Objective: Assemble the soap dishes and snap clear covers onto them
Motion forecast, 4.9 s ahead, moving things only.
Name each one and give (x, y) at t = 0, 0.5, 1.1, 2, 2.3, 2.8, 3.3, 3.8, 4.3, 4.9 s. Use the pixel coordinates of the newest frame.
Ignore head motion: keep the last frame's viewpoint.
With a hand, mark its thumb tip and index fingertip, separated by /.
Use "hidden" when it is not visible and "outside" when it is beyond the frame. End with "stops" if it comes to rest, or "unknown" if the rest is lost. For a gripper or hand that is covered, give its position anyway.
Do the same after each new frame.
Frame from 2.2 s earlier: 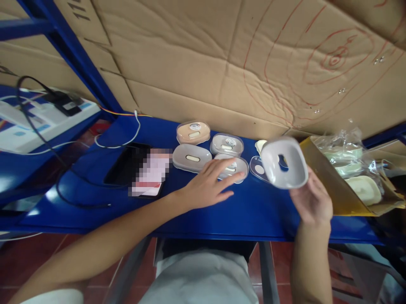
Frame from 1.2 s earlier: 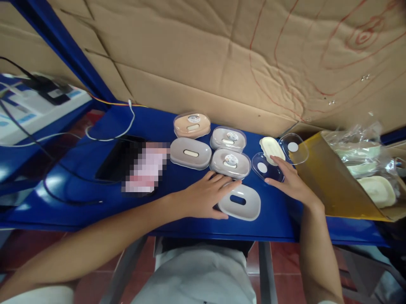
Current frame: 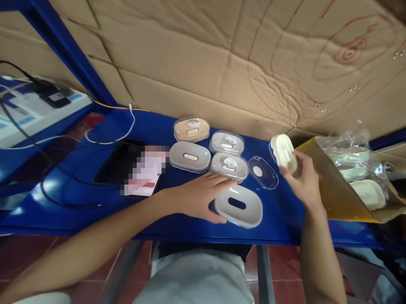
grey slotted soap tray: (239, 205) (250, 204) (242, 207) (242, 202) (242, 202) (242, 202) (242, 202) (243, 205) (242, 203) (264, 176)
cream soap dish base: (284, 153) (254, 227) (244, 222) hidden hidden hidden hidden hidden hidden hidden
clear cover with sticker: (263, 172) (263, 172) (263, 172) (263, 172) (265, 169) (268, 182) (274, 187) (249, 202) (245, 199) (266, 174)
left hand: (225, 222)/(240, 183) (235, 231)/(247, 179) (234, 229)/(245, 192) (208, 172)/(215, 150) (185, 168)/(198, 145) (192, 171)/(207, 159) (229, 208)/(244, 186) (232, 220)/(247, 189) (232, 213)/(241, 191) (202, 166)/(201, 160)
right hand: (279, 168)/(291, 154) (255, 233)/(261, 205) (243, 228)/(250, 203) (263, 183)/(272, 159) (263, 183)/(274, 158) (273, 190)/(270, 183) (271, 199)/(277, 183) (250, 222)/(254, 200) (245, 218)/(246, 198) (265, 189)/(271, 173)

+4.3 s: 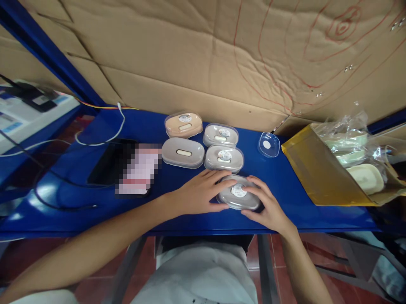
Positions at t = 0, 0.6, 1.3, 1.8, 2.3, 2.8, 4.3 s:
grey slotted soap tray: (239, 196) (261, 168) (252, 144) stops
clear cover with sticker: (240, 192) (262, 165) (252, 141) stops
clear cover with sticker: (269, 144) (269, 144) (275, 148) (275, 192) (262, 179) (264, 183) (264, 179)
grey slotted soap tray: (183, 153) (184, 155) (200, 186) (225, 196) (221, 194) (220, 196) (233, 190)
left hand: (228, 206)/(237, 183) (195, 161)/(194, 155) (194, 203)/(206, 197) (221, 212)/(232, 196) (214, 211)/(229, 185) (214, 212)/(226, 193) (228, 210)/(233, 180)
right hand: (242, 209)/(242, 190) (262, 181)/(267, 164) (274, 162)/(271, 157) (295, 204)/(290, 197) (264, 197)/(270, 178) (266, 199)/(272, 186) (253, 212)/(269, 192)

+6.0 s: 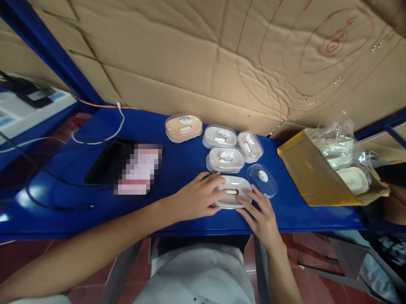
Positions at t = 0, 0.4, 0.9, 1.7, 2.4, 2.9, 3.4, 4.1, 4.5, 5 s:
clear cover with sticker: (262, 180) (262, 180) (262, 180) (233, 192) (228, 187) (226, 190) (271, 185) (270, 149) stops
grey slotted soap tray: (232, 192) (231, 191) (230, 191) (231, 196) (227, 191) (226, 194) (270, 188) (269, 152) stops
grey slotted soap tray: (225, 160) (225, 160) (225, 160) (225, 160) (225, 160) (225, 160) (225, 160) (225, 160) (223, 162) (224, 173)
left hand: (218, 206)/(222, 196) (218, 204)/(220, 195) (217, 207)/(219, 197) (216, 205)/(234, 183) (216, 201)/(226, 185) (216, 208)/(226, 188) (219, 203)/(228, 187) (218, 197)/(228, 183) (215, 180)/(222, 160) (216, 186)/(220, 154)
right hand: (242, 209)/(238, 199) (241, 208)/(237, 198) (245, 207)/(243, 194) (247, 210)/(244, 198) (236, 206)/(231, 193) (230, 209)/(232, 193) (268, 199)/(279, 187) (272, 159)/(274, 158) (231, 176)/(228, 158) (233, 175)/(233, 162)

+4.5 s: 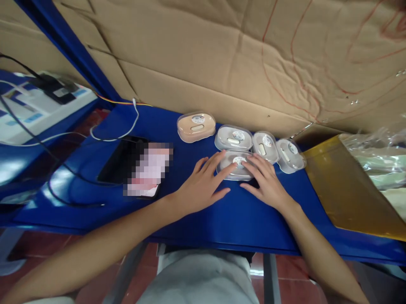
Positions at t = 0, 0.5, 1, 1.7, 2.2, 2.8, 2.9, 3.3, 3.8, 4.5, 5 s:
grey slotted soap tray: (235, 167) (235, 181) (232, 179) (251, 171) (246, 166) (243, 166) (243, 165) (245, 166) (250, 168) (249, 174) (249, 174)
clear cover with sticker: (237, 163) (238, 169) (245, 159) stops
grey slotted soap tray: (233, 140) (233, 140) (233, 140) (233, 140) (233, 140) (233, 140) (233, 140) (232, 136) (238, 133) (249, 123) (239, 136)
clear cover with sticker: (234, 137) (234, 137) (234, 137) (234, 137) (233, 131) (205, 153) (207, 153) hidden hidden (192, 153) (192, 153)
left hand: (226, 186)/(235, 165) (227, 194)/(234, 159) (223, 191)/(229, 177) (219, 153)/(230, 137) (236, 144)/(233, 126) (209, 166)/(204, 144) (213, 163)/(210, 142) (230, 150)/(235, 142) (234, 141)/(242, 132) (240, 134)/(250, 116) (236, 148)/(247, 143)
right hand: (244, 183)/(242, 164) (247, 184)/(247, 169) (243, 191)/(240, 175) (257, 179)/(258, 177) (249, 180)/(248, 171) (248, 180)/(246, 171) (248, 180)/(246, 170) (249, 180)/(246, 169) (261, 180)/(257, 166) (265, 145)/(272, 134) (266, 142)/(267, 136)

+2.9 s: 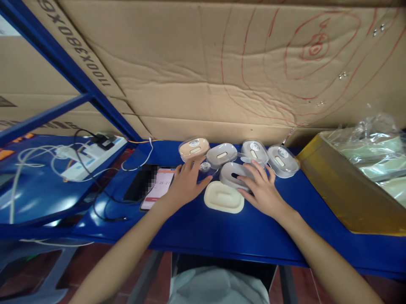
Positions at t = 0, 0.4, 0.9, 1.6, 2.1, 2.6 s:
grey slotted soap tray: (221, 155) (224, 152) (228, 148) (232, 138) (228, 151) (226, 151)
clear cover with sticker: (203, 169) hidden hidden (192, 171) stops
left hand: (208, 177)/(204, 159) (224, 164)/(228, 156) (225, 155)/(233, 146) (226, 149)/(233, 133) (227, 161)/(237, 155) (232, 161)/(235, 158)
right hand: (240, 188)/(238, 180) (241, 188)/(239, 178) (248, 185)/(242, 173) (254, 154)/(260, 144) (252, 151)/(255, 146) (245, 157)/(251, 154)

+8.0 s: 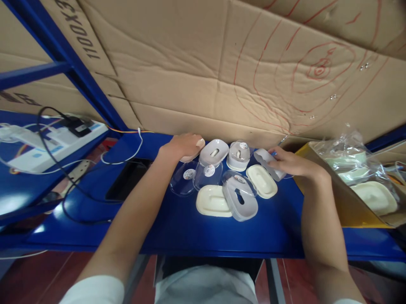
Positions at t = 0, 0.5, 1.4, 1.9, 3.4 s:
clear cover with sticker: (240, 151) (240, 151) (242, 153) (255, 160) (253, 159)
grey slotted soap tray: (269, 164) (265, 171) (266, 181) stops
right hand: (268, 163)/(266, 157) (256, 172)/(259, 166) (240, 160)/(240, 144) (249, 163)/(248, 155) (248, 162)/(245, 153)

